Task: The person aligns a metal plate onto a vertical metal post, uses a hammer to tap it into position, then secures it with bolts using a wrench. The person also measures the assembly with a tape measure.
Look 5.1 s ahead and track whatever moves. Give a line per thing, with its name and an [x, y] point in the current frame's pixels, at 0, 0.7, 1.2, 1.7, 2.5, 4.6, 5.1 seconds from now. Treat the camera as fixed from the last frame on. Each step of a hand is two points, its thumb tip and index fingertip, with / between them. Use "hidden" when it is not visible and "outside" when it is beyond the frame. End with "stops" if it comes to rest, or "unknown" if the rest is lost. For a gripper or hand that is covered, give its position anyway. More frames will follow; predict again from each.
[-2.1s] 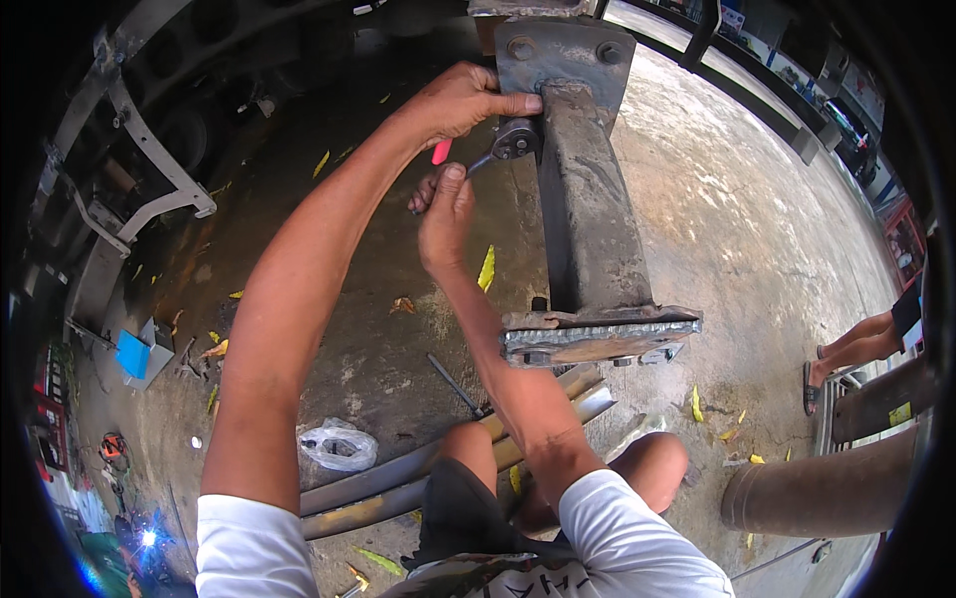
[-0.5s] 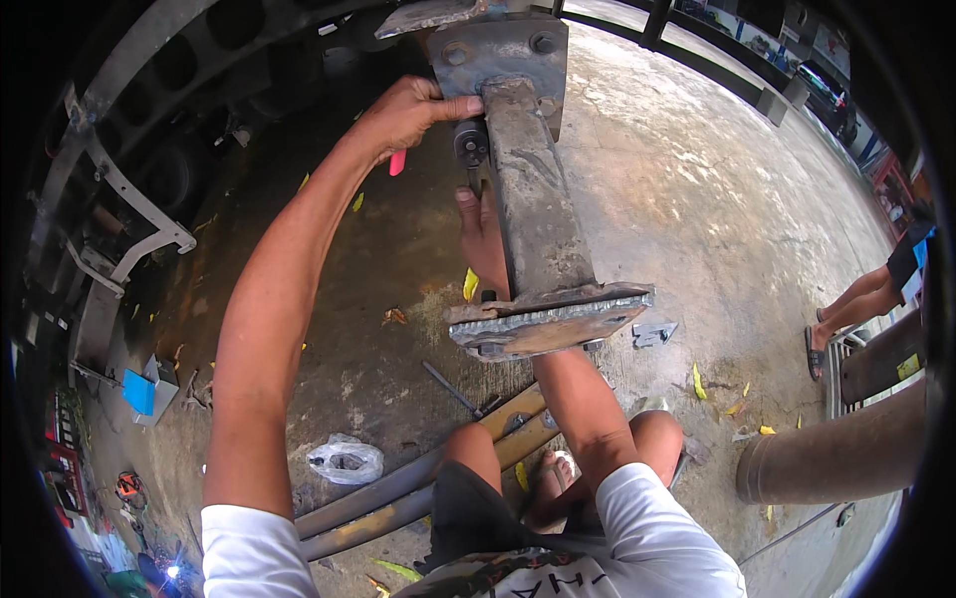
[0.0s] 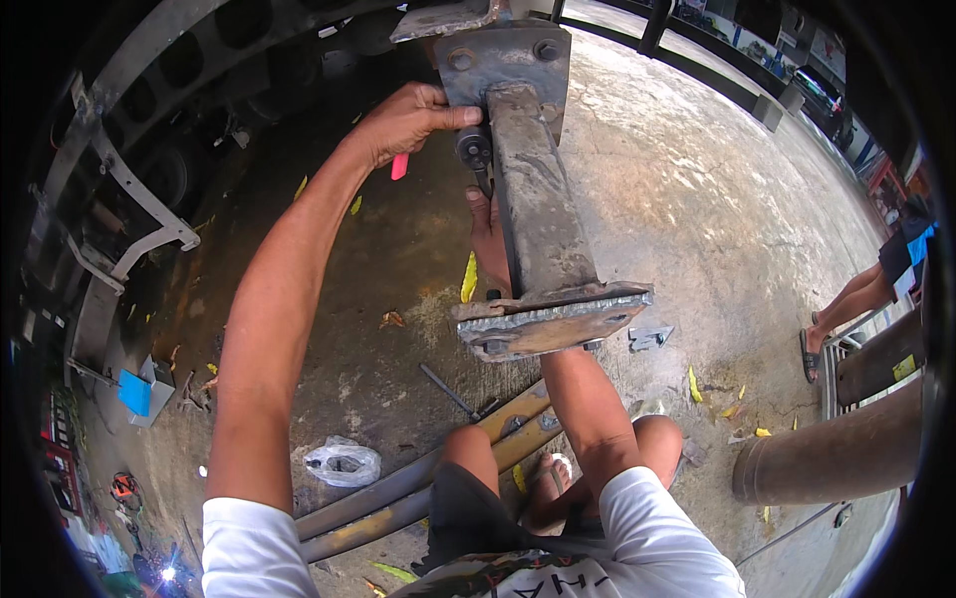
steel ratchet wrench: [480, 172] [470, 162] [459, 236] [752, 210] [400, 86] hidden hidden
small flat pink marker: [399, 166] [424, 153] [403, 158] [443, 136] [444, 141] hidden hidden
left hand: [479, 111]/[454, 128] [517, 113]/[490, 122] [445, 54]/[455, 73] [497, 63]/[472, 44] [492, 75]/[493, 41] unknown
right hand: [485, 192]/[502, 182] [429, 166]/[426, 170] [463, 247]/[465, 258] [749, 211]/[737, 220] [512, 78]/[516, 50] unknown

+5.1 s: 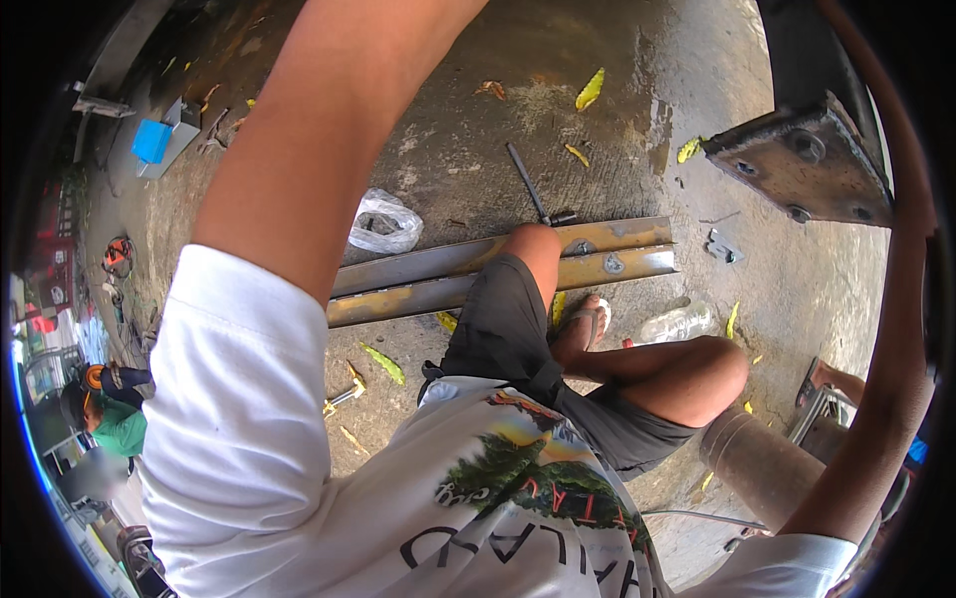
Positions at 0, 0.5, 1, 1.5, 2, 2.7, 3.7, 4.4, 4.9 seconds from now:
steel ratchet wrench: hidden hidden [468, 341] [387, 228] [403, 199] [409, 194] [393, 221] stops
small flat pink marker: hidden [457, 299] [530, 377] [429, 254] [406, 248] [392, 253] hidden hidden hidden

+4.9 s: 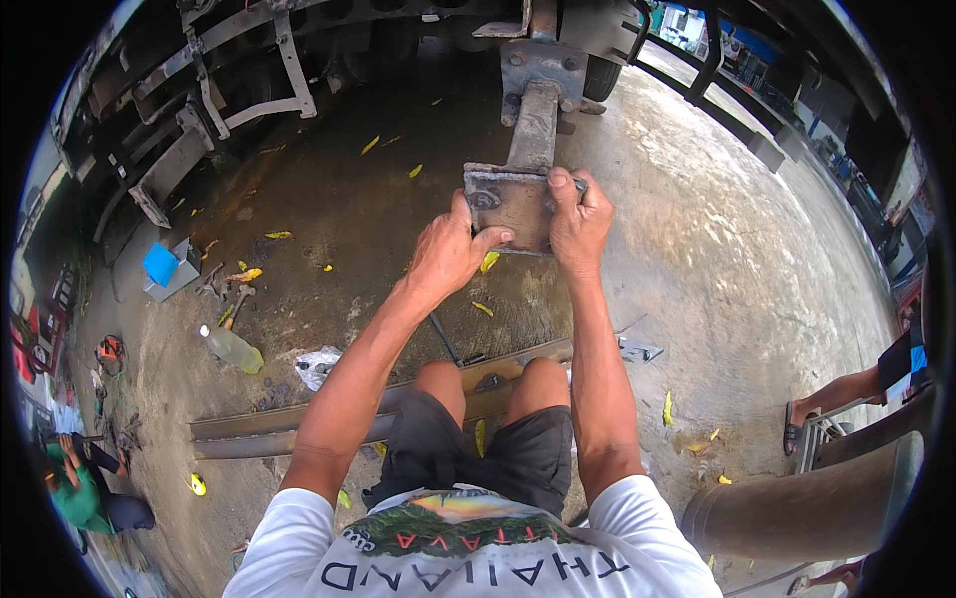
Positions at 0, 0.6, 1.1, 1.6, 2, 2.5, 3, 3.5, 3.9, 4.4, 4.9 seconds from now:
small flat pink marker: hidden hidden hidden hidden outside [196, 493] outside outside hidden hidden hidden
left hand: [508, 232]/[463, 197] [504, 247]/[469, 209] [502, 281]/[464, 246] [394, 489]/[375, 490] outside [230, 418]/[236, 427] outside [279, 545]/[285, 549] outside outside outside
right hand: [549, 167]/[558, 197] [538, 185]/[559, 211] [546, 219]/[572, 237] [638, 398]/[643, 383] outside [660, 573]/[649, 569] outside [692, 559]/[680, 559] [699, 567]/[684, 575] [692, 539]/[679, 542] [674, 582]/[664, 581]

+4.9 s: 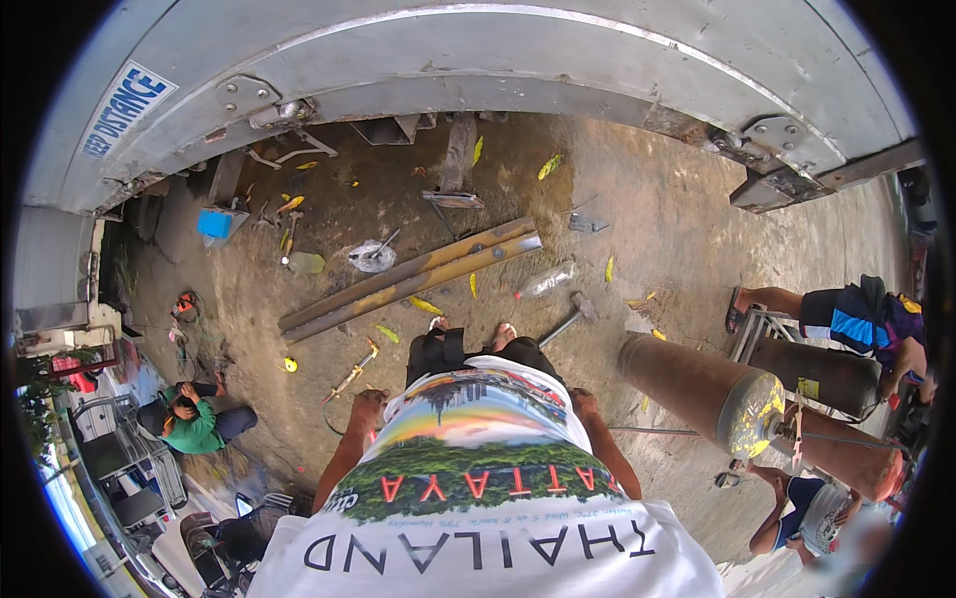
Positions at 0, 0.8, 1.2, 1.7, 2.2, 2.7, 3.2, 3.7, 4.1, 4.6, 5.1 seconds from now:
small flat pink marker: hidden [426, 449] [445, 463] [402, 431] [381, 453] [348, 444] hidden hidden hidden hidden hidden
left hand: [389, 395]/[386, 398] [428, 415]/[428, 407] [436, 424]/[438, 421] [365, 403]/[370, 405] [359, 420]/[364, 421] [347, 406]/[351, 405] [352, 326]/[346, 326] [382, 386]/[381, 389] [384, 416]/[380, 420] [388, 431]/[391, 433] [396, 434]/[396, 435]
right hand: [567, 386]/[567, 386] [596, 361]/[596, 359] [591, 343]/[592, 343] [531, 319]/[530, 316] [488, 324]/[487, 321] [506, 342]/[508, 343] [510, 364]/[508, 366] [496, 356]/[503, 359] [428, 403]/[441, 387] [438, 424]/[448, 408] [447, 425]/[462, 404]

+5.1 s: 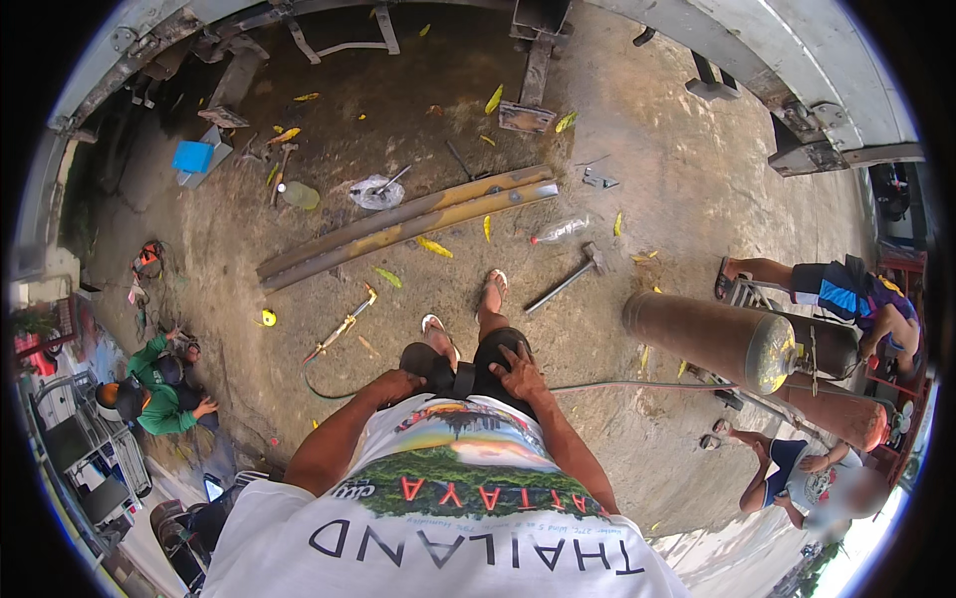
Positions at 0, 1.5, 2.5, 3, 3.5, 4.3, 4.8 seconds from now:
small flat pink marker: hidden hidden [252, 413] [249, 355] [249, 355] [288, 336] [263, 346]
yellow tape measure: [269, 318] [269, 318] [269, 318] [269, 318] [269, 318] [268, 325] [243, 344]
left hand: [424, 383]/[418, 387] [393, 383]/[381, 386] [224, 393]/[234, 394] [245, 387]/[244, 387] [230, 380]/[228, 379] [286, 331]/[283, 342] [259, 342]/[262, 341]
right hand: [489, 366]/[500, 345] [475, 272]/[483, 258] [274, 278]/[282, 279] [283, 321]/[290, 321] [281, 314]/[306, 320] [278, 327]/[286, 329] [253, 350]/[259, 341]

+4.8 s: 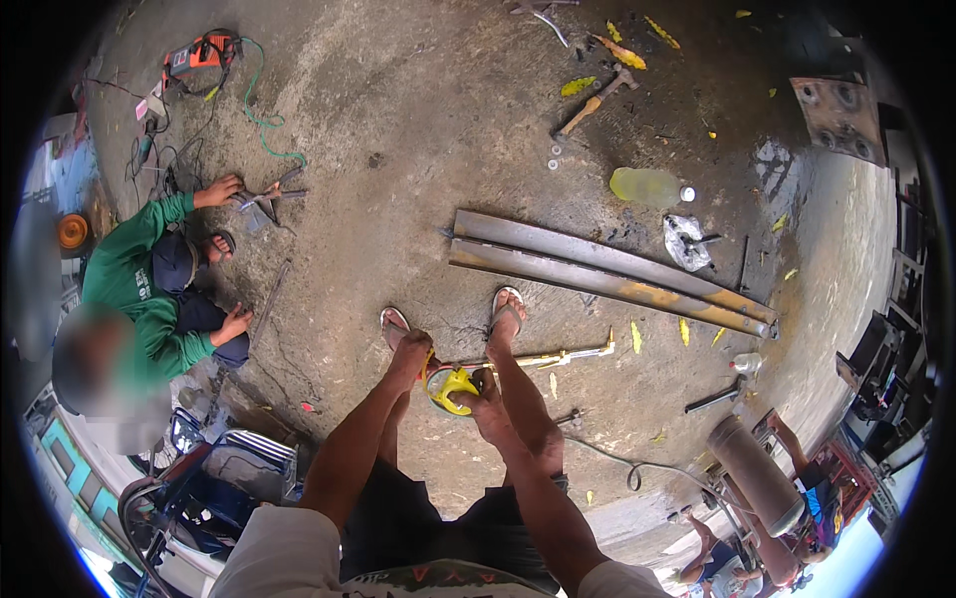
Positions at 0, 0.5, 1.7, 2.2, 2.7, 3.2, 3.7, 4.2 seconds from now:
yellow tape measure: [453, 390] [475, 490] [756, 592] [759, 592] [809, 492] [830, 433] [836, 422] [811, 362]
left hand: [422, 343]/[427, 343] [481, 489]/[478, 439] [749, 569]/[741, 514] [769, 560]/[777, 500] [826, 456]/[826, 377] [846, 398]/[845, 315] [847, 393]/[843, 301] [805, 349]/[802, 261]
right hand: [451, 393]/[460, 372] [491, 472]/[470, 444] [901, 272]/[889, 262] [874, 249]/[846, 228] [697, 407]/[684, 408] [678, 435]/[666, 435] [679, 435]/[668, 436] [691, 432]/[681, 432]

